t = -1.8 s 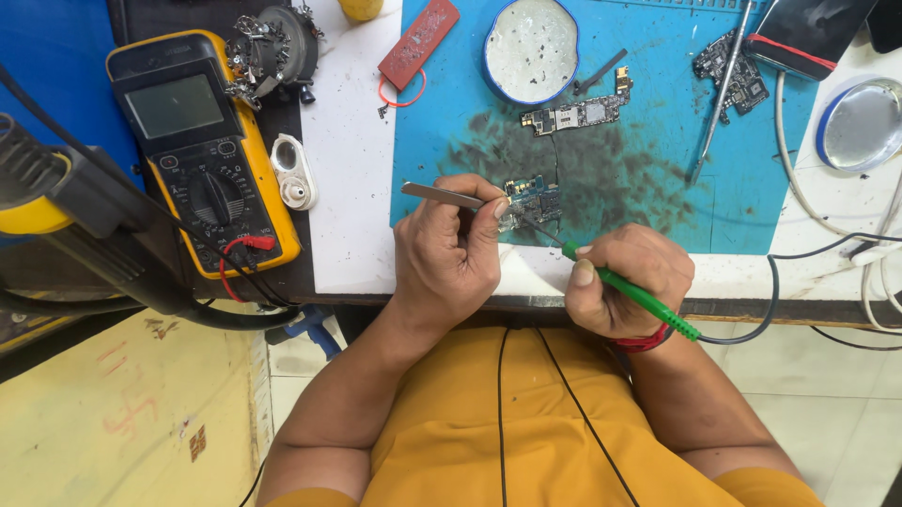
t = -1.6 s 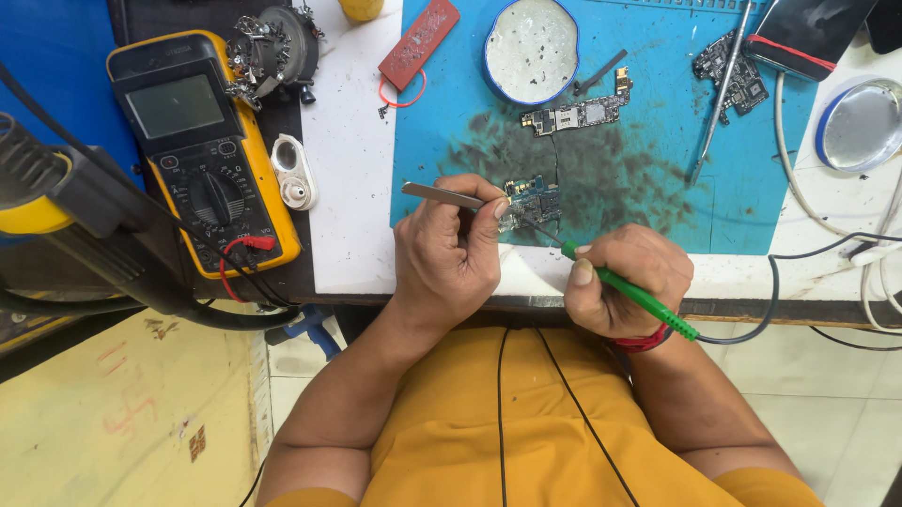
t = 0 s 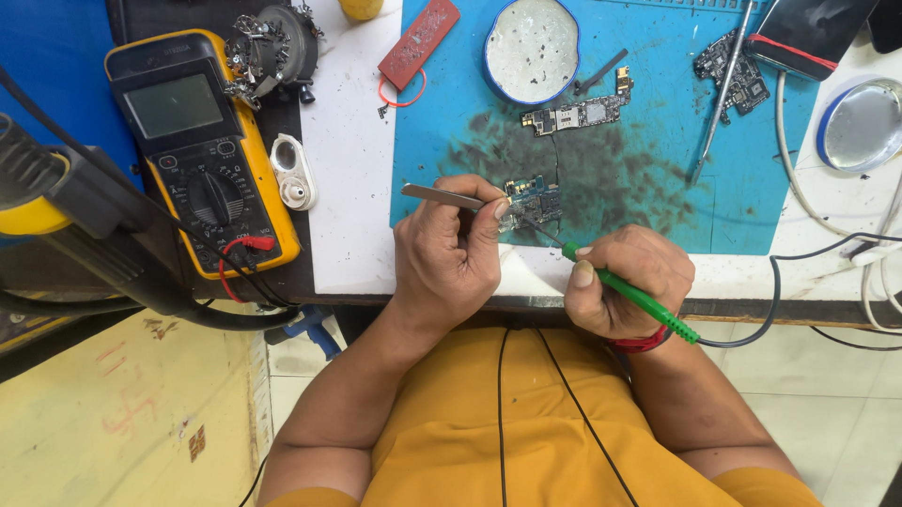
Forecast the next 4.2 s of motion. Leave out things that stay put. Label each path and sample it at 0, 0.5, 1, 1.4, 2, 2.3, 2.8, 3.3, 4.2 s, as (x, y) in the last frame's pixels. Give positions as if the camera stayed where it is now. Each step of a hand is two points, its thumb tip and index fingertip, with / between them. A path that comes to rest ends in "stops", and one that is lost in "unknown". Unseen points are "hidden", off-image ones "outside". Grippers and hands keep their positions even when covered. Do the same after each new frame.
green soldering iron: (612, 280) (611, 280) (612, 280) (612, 279) (613, 279) (613, 280) (642, 231) (595, 226) (638, 238)
metal tweezers: (457, 200) (457, 199) (458, 199) (457, 200) (458, 200) (459, 201) (432, 205) (441, 219) (449, 201)
left hand: (502, 198)/(493, 196) (502, 197)/(493, 195) (502, 197)/(493, 195) (502, 197)/(493, 195) (501, 198)/(492, 196) (502, 199)/(493, 197) (482, 201)/(474, 194) (491, 215)/(477, 207) (492, 194)/(484, 189)
right hand: (581, 255)/(603, 251) (582, 254)/(605, 251) (581, 255)/(604, 251) (582, 255)/(604, 251) (582, 256)/(604, 252) (583, 256)/(605, 252) (611, 226)/(614, 212) (553, 248)/(574, 219) (610, 230)/(618, 215)

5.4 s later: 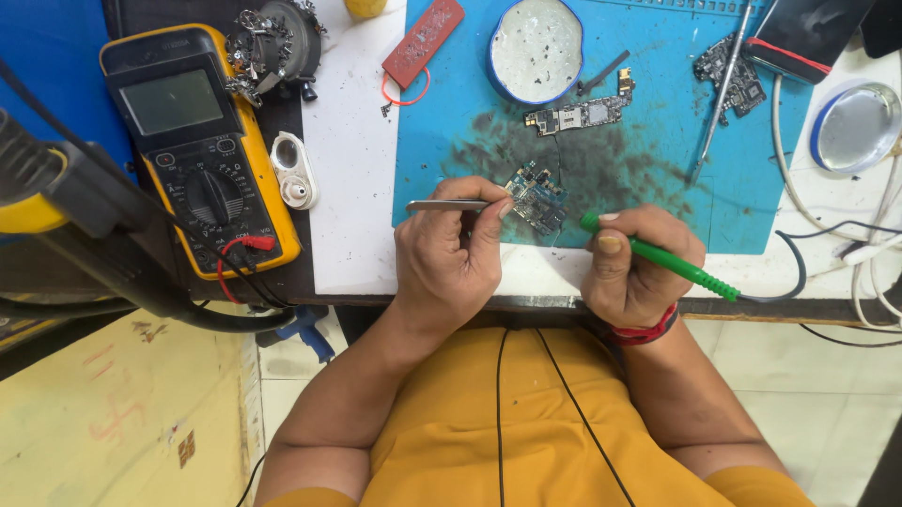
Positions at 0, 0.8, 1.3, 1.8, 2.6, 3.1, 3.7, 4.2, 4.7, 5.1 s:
green soldering iron: (638, 246) (595, 229) (566, 217) (593, 170) (641, 138) (666, 189) (660, 197) (652, 198) stops
metal tweezers: (462, 206) (450, 302) (392, 275) (401, 228) (447, 201) (457, 209) stops
small blue-green circuit board: (536, 199) (536, 199) (536, 199) (543, 191) (547, 182) stops
left hand: (505, 199)/(496, 197) (480, 280)/(470, 271) (439, 261)/(428, 243) (452, 220)/(442, 199) (502, 193)/(495, 177) (508, 197)/(501, 188) stops

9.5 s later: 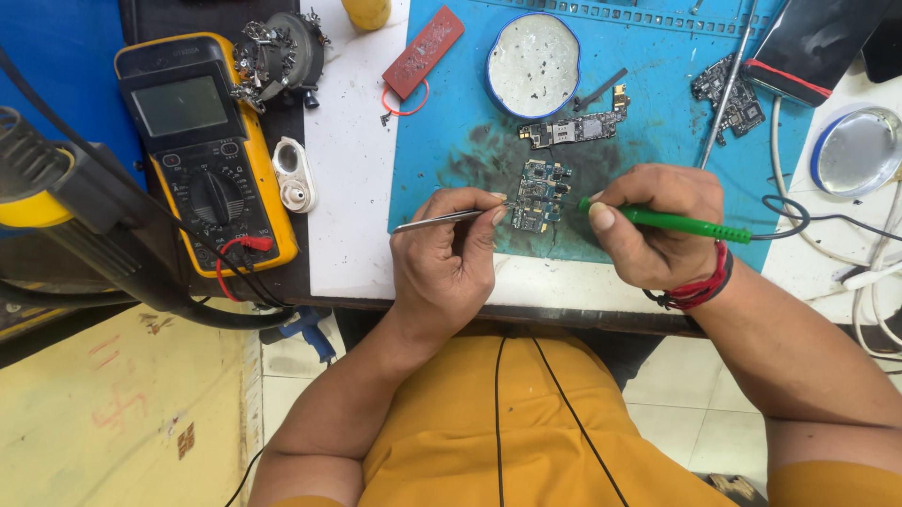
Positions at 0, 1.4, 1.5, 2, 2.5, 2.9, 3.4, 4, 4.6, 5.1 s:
green soldering iron: (643, 217) (630, 179) (619, 176) (589, 230) (586, 223) (652, 301) (633, 293) (628, 291) stops
metal tweezers: (454, 217) (419, 213) (421, 218) (426, 228) (428, 224) (448, 207) (469, 213) stops
small blue-green circuit board: (540, 197) (549, 195) (552, 200) (541, 222) (533, 218) (539, 203) stops
left hand: (500, 208)/(493, 197) (466, 209)/(459, 192) (465, 212)/(458, 196) (474, 224)/(468, 208) (480, 219)/(469, 202) (502, 207)/(494, 196) (517, 212)/(508, 209) stops
right hand: (600, 200)/(611, 205) (545, 216)/(592, 168) (528, 226)/(589, 166) (574, 246)/(559, 222) (541, 243)/(564, 204) (613, 266)/(628, 253) (601, 265)/(617, 260) stops

